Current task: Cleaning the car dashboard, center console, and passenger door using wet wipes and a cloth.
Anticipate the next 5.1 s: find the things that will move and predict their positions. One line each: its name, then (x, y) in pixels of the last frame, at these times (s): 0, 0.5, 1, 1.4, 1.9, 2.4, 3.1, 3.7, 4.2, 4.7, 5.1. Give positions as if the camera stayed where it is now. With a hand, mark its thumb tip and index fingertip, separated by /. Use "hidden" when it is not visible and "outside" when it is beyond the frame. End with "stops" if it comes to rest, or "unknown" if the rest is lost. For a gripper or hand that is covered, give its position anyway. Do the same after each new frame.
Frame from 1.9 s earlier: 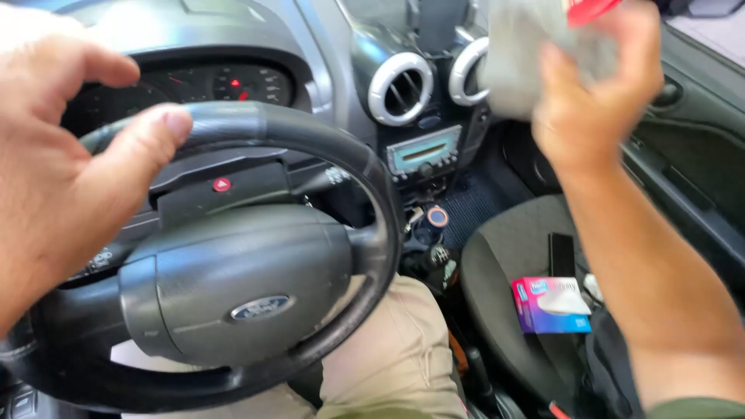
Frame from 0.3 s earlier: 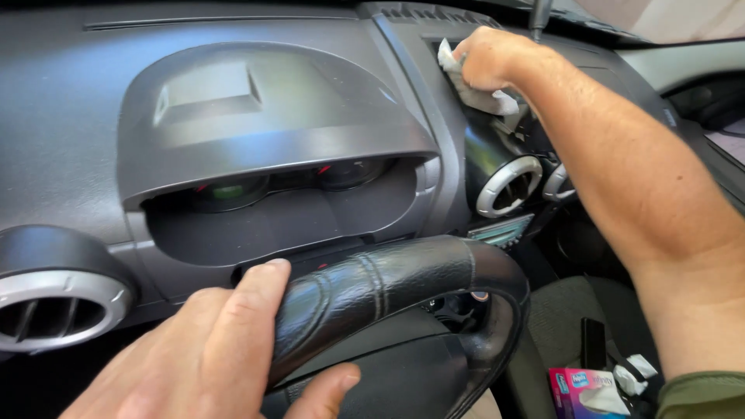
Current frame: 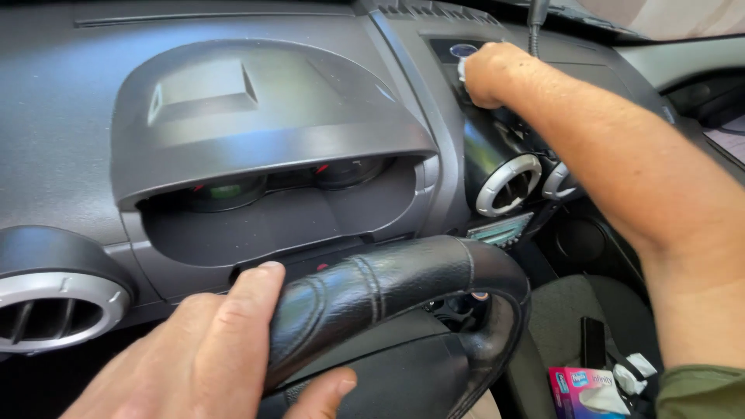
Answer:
grey cleaning cloth: (463, 70) (476, 65) (472, 85) (453, 38) (385, 7) (437, 5) (396, 6) (450, 161) (375, 41) (439, 134) (437, 99)
left hand: (338, 363)/(266, 258) (354, 352)/(277, 262) (326, 354)/(263, 255) (358, 347)/(270, 260) (271, 289)/(275, 262) (248, 280)/(277, 280) (235, 273)/(272, 277) (324, 347)/(255, 261) (336, 341)/(270, 263) (322, 346)/(250, 253) (312, 350)/(249, 261)
right hand: (486, 88)/(483, 86) (485, 85)/(493, 92) (464, 62)/(472, 72) (470, 24)/(477, 23) (383, 21)/(377, 0) (455, 30)/(464, 21) (406, 17)/(408, 22) (460, 218)/(458, 212) (392, 67)/(363, 40) (454, 166)/(437, 151) (451, 123)/(449, 111)

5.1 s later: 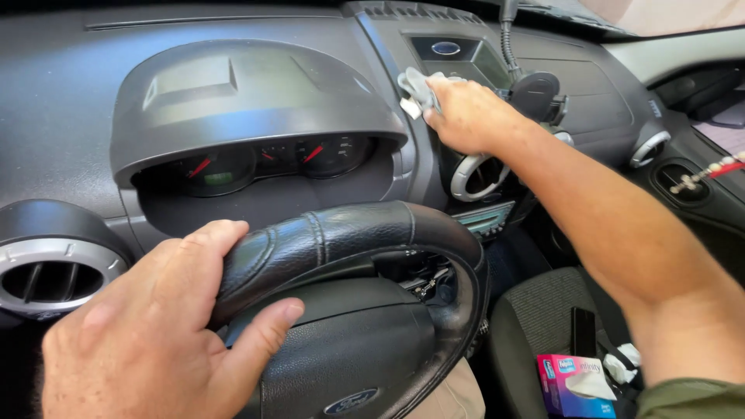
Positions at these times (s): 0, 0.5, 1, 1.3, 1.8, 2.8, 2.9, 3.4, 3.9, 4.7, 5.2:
grey cleaning cloth: (417, 92) (444, 146) (562, 153) (590, 123) (556, 85) (515, 142) (515, 147) (540, 136) (544, 133) (538, 156) (539, 151)
black gooseneck phone holder: (534, 99) (534, 99) (534, 99) (531, 100) (546, 94) (538, 96) (540, 97) (528, 99) (521, 99) (517, 100) (515, 102)
left hand: (288, 306)/(234, 227) (271, 316)/(224, 229) (502, 149)/(448, 123) (509, 126)/(481, 114) (508, 114)/(511, 103) (506, 112)/(507, 101) (506, 115)/(511, 103) (509, 110)/(502, 103) stops
right hand: (429, 114)/(429, 103) (465, 175)/(440, 152) (569, 173)/(571, 147) (584, 140)/(594, 125) (533, 100)/(525, 118) (525, 156)/(520, 141) (527, 162)/(509, 135) (549, 148)/(575, 136) (533, 146)/(521, 148) (517, 190)/(536, 187) (526, 162)/(519, 165)

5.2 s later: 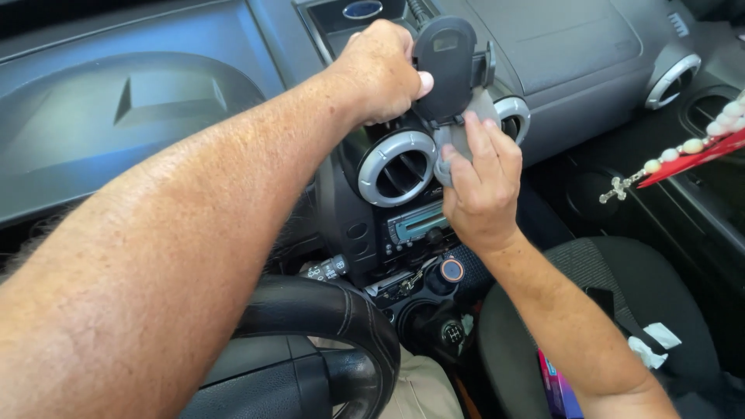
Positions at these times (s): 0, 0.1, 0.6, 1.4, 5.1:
grey cleaning cloth: (468, 134) (464, 141) (452, 160) (526, 82) (515, 65)
left hand: (424, 80)/(407, 82) (424, 80)/(408, 82) (422, 88)/(403, 86) (275, 247)/(263, 193) unknown
right hand: (453, 151)/(450, 154) (450, 162)/(449, 165) (451, 174)/(447, 166) (514, 100)/(498, 66) (538, 83)/(517, 65)

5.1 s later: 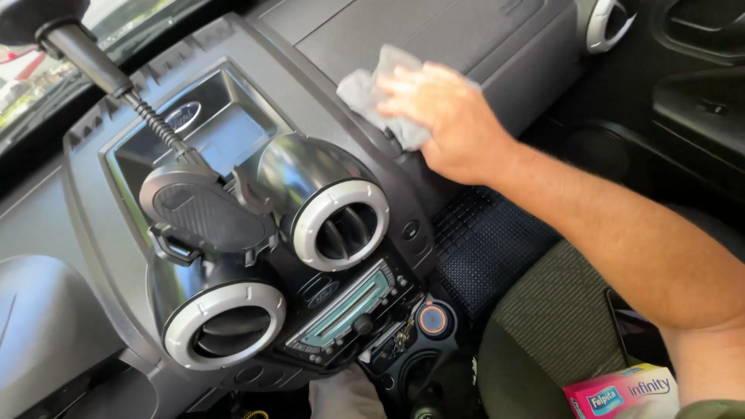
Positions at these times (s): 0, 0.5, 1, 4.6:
grey cleaning cloth: (384, 95) (407, 112) (519, 172) outside
right hand: (423, 102)/(385, 94) (416, 141)/(393, 120) (544, 156)/(520, 140) unknown

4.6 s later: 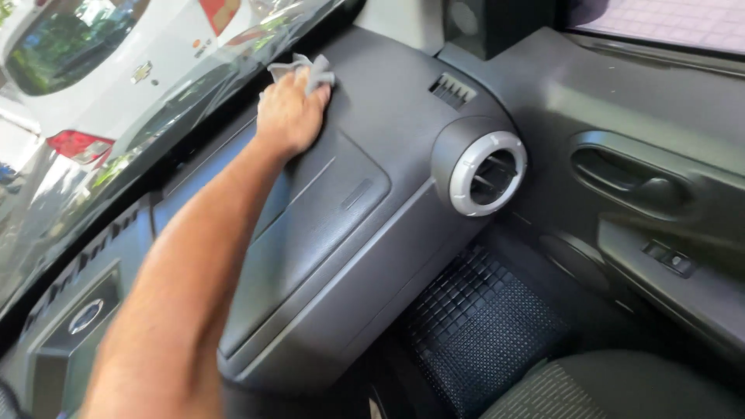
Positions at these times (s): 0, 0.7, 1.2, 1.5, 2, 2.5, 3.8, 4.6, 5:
grey cleaning cloth: (303, 77) (311, 109) (418, 167) (480, 128) (433, 175) (521, 122) (391, 284) (454, 240) (322, 360)
left hand: (325, 85)/(315, 75) (336, 138)/(315, 102) (427, 234)/(435, 168) (505, 174)/(496, 135) (441, 239)/(445, 173) (549, 161)/(524, 148) (393, 325)/(406, 282) (463, 285)/(473, 247) (340, 400)/(341, 360)

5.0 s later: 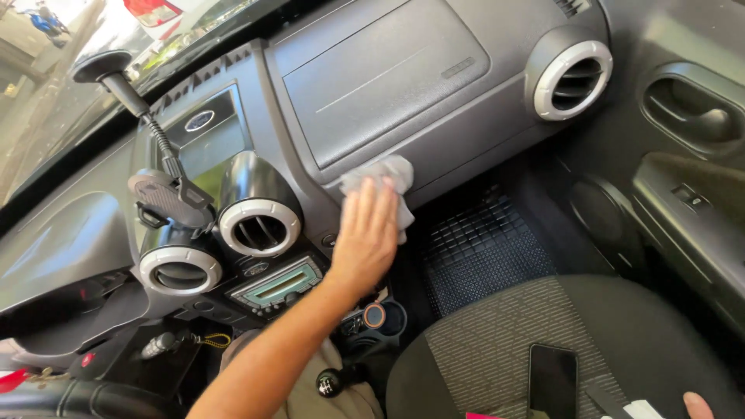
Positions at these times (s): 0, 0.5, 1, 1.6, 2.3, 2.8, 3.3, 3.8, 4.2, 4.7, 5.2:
grey cleaning cloth: (382, 190) (371, 228) (361, 236) (485, 51) (531, 92) (572, 90) (572, 127) outside outside outside outside
left hand: (387, 222)/(397, 194) (371, 258)/(381, 229) (364, 265)/(372, 235) (494, 111)/(497, 49) (520, 130)/(540, 96) (556, 147)/(588, 110) (567, 167)/(588, 142) outside outside outside outside

